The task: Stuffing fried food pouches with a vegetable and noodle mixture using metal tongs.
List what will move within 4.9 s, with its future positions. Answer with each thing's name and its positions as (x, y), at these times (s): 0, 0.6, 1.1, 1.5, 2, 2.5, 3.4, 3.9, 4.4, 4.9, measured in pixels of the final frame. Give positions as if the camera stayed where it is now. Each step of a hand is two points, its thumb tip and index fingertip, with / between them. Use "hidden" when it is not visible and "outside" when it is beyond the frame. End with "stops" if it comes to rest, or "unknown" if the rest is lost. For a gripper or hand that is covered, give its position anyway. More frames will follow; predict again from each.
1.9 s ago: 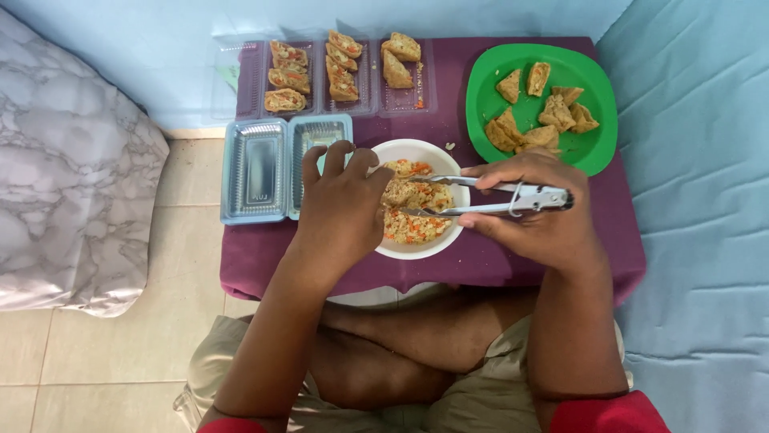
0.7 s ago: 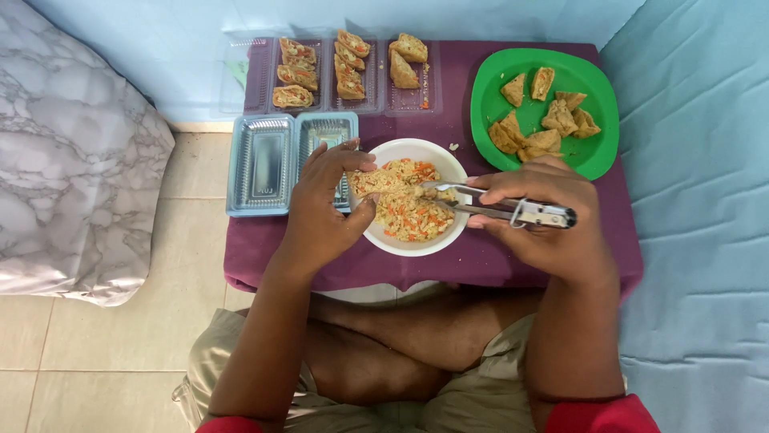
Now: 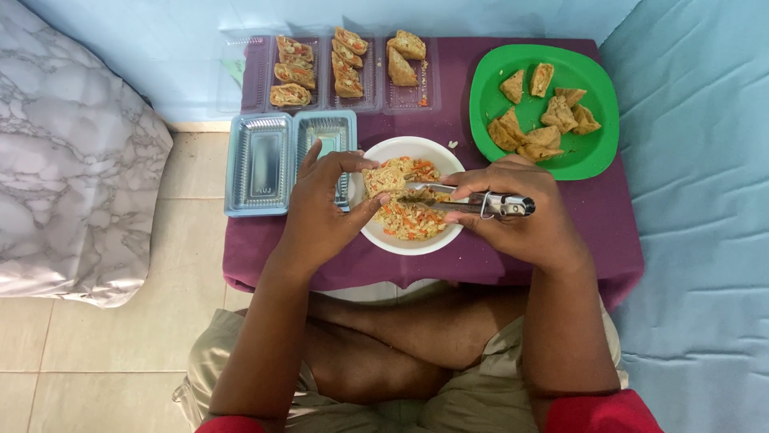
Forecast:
metal tongs: (471, 200) (534, 181) (508, 181) (529, 198) (428, 241) (408, 250) (541, 215) (512, 198) (512, 195) (519, 191)
left hand: (383, 194)/(369, 167) (388, 200)/(368, 174) (395, 203)/(373, 172) (389, 201)/(361, 169) (384, 202)/(375, 180) (382, 202)/(381, 185) (380, 202)/(365, 167) stops
right hand: (447, 212)/(459, 198) (516, 198)/(553, 182) (491, 197)/(524, 172) (496, 204)/(547, 188) (414, 236)/(426, 239) (400, 250)/(394, 248) (512, 223)/(557, 210) (487, 211)/(528, 191) (487, 210)/(528, 186) (495, 200)/(534, 187)

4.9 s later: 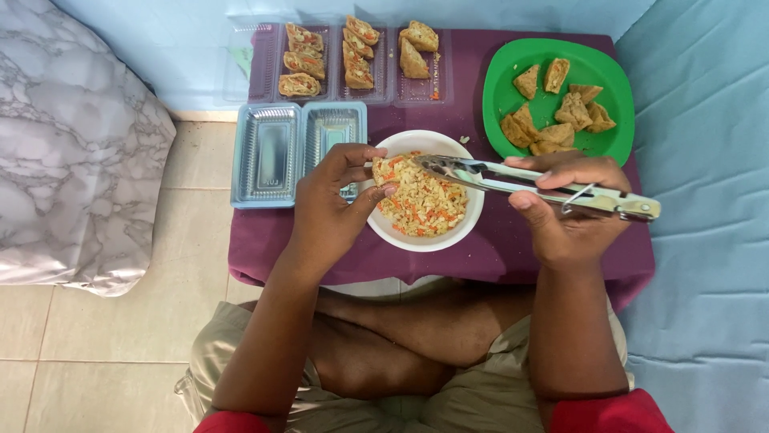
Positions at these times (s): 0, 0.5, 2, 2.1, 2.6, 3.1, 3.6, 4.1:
metal tongs: (536, 186) (513, 217) (464, 197) (469, 196) (538, 173) (539, 182) (485, 222) (428, 245)
fried tofu pouch: (390, 171) (382, 166) (376, 162) (375, 162) (391, 172) (391, 172) (393, 167) (392, 179)
left hand: (391, 193)/(377, 156) (389, 190)/(367, 156) (380, 175)/(356, 149) (380, 176)/(356, 150) (394, 197)/(373, 164) (396, 200)/(373, 163) (401, 191)/(371, 162) (392, 192)/(387, 174)
right hand: (511, 195)/(552, 183) (477, 240)/(517, 215) (437, 211)/(455, 200) (443, 210)/(463, 198) (532, 189)/(568, 168) (525, 203)/(573, 172) (461, 207)/(488, 221) (412, 243)/(419, 246)

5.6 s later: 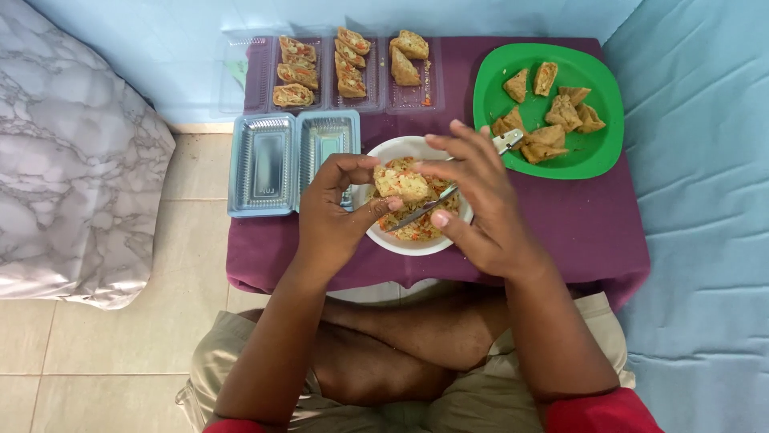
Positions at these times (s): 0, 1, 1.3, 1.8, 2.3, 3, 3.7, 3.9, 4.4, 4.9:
fried tofu pouch: (400, 183) (402, 182) (401, 183) (417, 171) (402, 186) (404, 178) (410, 177) stops
left hand: (400, 203)/(373, 163) (400, 199)/(378, 160) (399, 200)/(377, 155) (396, 196)/(376, 151) (378, 187)/(361, 147) (383, 186)/(365, 147) (415, 206)/(383, 163) (413, 207)/(382, 162) (408, 209)/(389, 173) (405, 208)/(396, 184)
right hand: (434, 214)/(414, 169) (410, 205)/(421, 177) (407, 210)/(425, 182) (418, 196)/(437, 163) (405, 213)/(422, 178) (408, 206)/(421, 175) (402, 205)/(430, 177) (405, 205)/(434, 171) (415, 204)/(441, 148) (415, 202)/(437, 135)

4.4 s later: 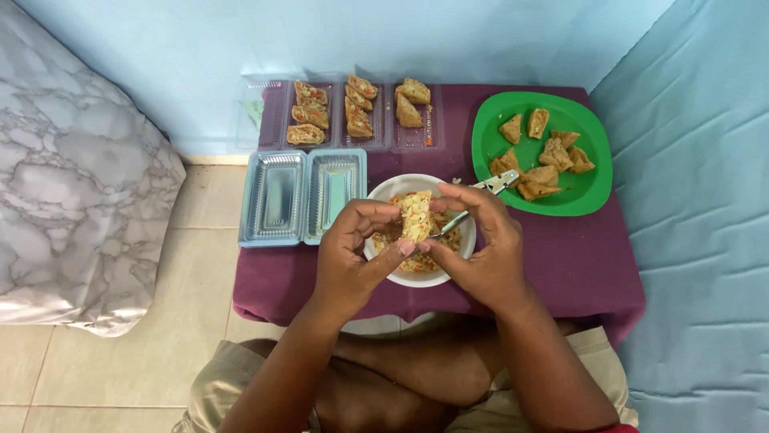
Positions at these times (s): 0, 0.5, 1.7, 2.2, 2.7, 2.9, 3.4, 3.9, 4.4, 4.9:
left hand: (414, 247)/(396, 213) (411, 246)/(402, 223) (407, 244)/(387, 209) (401, 243)/(386, 212) (398, 240)/(386, 206) (398, 239)/(382, 204) (399, 239)/(382, 202) (397, 237)/(380, 205) (406, 240)/(384, 193) (411, 248)/(387, 200)
right hand: (420, 242)/(444, 191) (420, 241)/(440, 180) (430, 237)/(445, 205) (426, 241)/(439, 201) (426, 243)/(433, 206) (426, 243)/(435, 206) (427, 245)/(436, 205) (428, 249)/(437, 211) (424, 246)/(433, 209) (425, 243)/(438, 206)

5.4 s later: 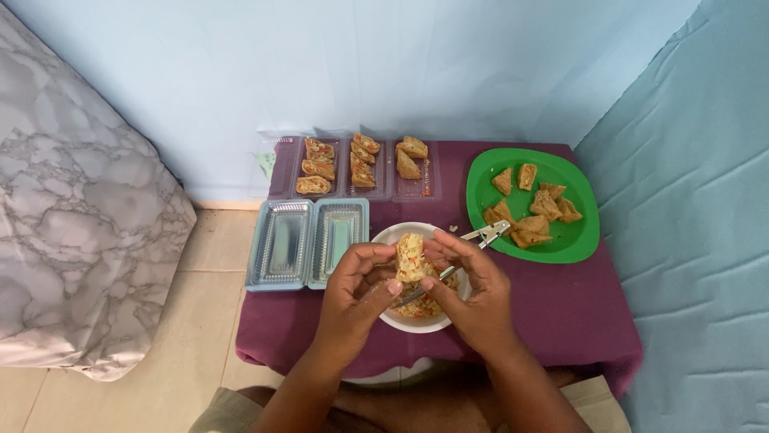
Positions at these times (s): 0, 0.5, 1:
left hand: (397, 289)/(394, 254) (383, 275)/(389, 261) (379, 269)/(383, 260)

